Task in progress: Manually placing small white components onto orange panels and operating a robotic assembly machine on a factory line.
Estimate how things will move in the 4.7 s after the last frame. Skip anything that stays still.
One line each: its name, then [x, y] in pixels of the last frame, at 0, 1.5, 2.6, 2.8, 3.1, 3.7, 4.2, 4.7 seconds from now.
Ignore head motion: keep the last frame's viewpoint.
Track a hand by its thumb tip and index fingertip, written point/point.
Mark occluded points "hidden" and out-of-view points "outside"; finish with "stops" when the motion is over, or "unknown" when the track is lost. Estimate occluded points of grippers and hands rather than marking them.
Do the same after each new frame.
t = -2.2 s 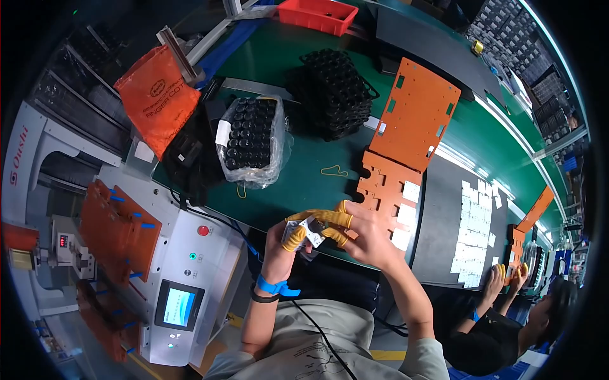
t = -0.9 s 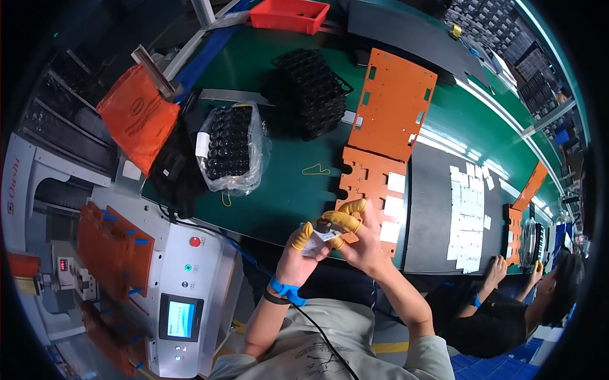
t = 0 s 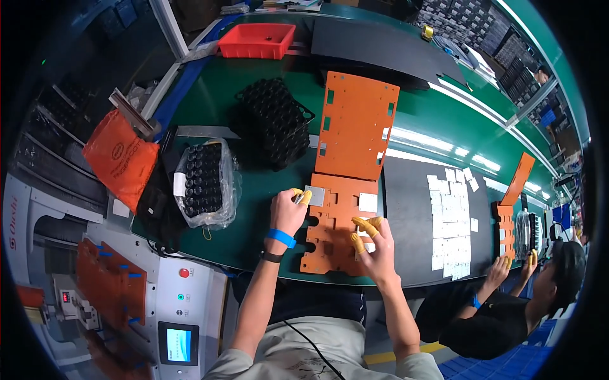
large black sheet: [373, 47] [386, 48] [458, 125] [436, 110] [426, 115] [424, 118] [422, 123] [422, 123]
white square piece: hidden hidden hidden hidden [466, 174] [466, 174] [458, 153] [460, 155]
left hand: [307, 193]/[300, 193] [315, 204]/[307, 201] [317, 192]/[307, 193] [310, 193]/[301, 193] [313, 194]/[303, 193] [311, 194]/[302, 195] [306, 196]/[296, 196] [306, 199]/[296, 199]
right hand: [354, 237]/[357, 219] [402, 67]/[397, 72] [480, 163]/[477, 156] [459, 145]/[457, 146] [448, 149]/[444, 150] [444, 150]/[438, 160] [441, 147]/[446, 151] [459, 151]/[466, 151]

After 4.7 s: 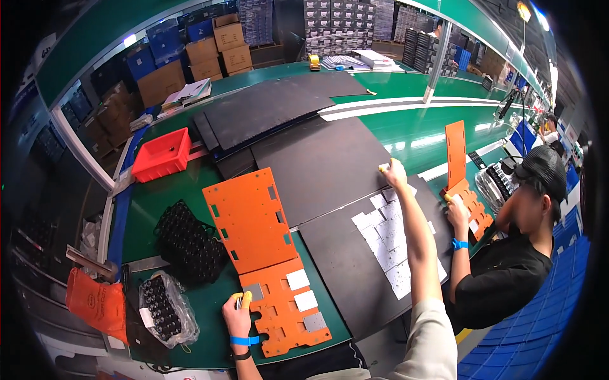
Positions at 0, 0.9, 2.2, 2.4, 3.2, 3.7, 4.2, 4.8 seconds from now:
small silver-white square plate: hidden hidden [219, 353] [233, 351] [238, 348] [233, 351] [247, 348] [246, 333]
stack of small silver plates: [238, 302] [224, 304] [228, 359] [235, 358] [236, 354] [232, 357] [254, 355] [242, 341]
small black round part: hidden hidden [215, 339] [239, 339] [247, 342] [243, 348] hidden hidden
left hand: [248, 294]/[242, 296] [227, 296]/[232, 297] [209, 352]/[221, 339] [220, 345]/[235, 328] [232, 351]/[241, 328] [249, 356]/[230, 333] [242, 350]/[253, 332] [276, 344]/[269, 335]
right hand: [382, 165]/[389, 160] [415, 192]/[421, 183] [216, 344]/[216, 333] [244, 344]/[242, 337] [253, 346]/[247, 336] [251, 354]/[244, 342] [262, 349]/[254, 346] [286, 345]/[292, 339]

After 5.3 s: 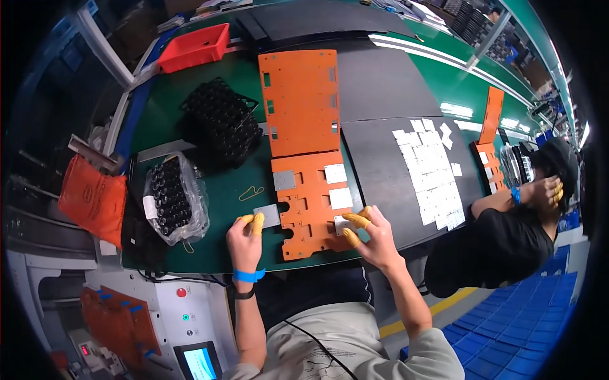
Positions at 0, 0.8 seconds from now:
small silver-white square plate: [267, 216] [284, 207]
stack of small silver plates: [249, 228] [243, 260]
left hand: [259, 216]/[255, 219] [227, 242]/[250, 234]
right hand: [348, 232]/[349, 215] [255, 270]/[241, 244]

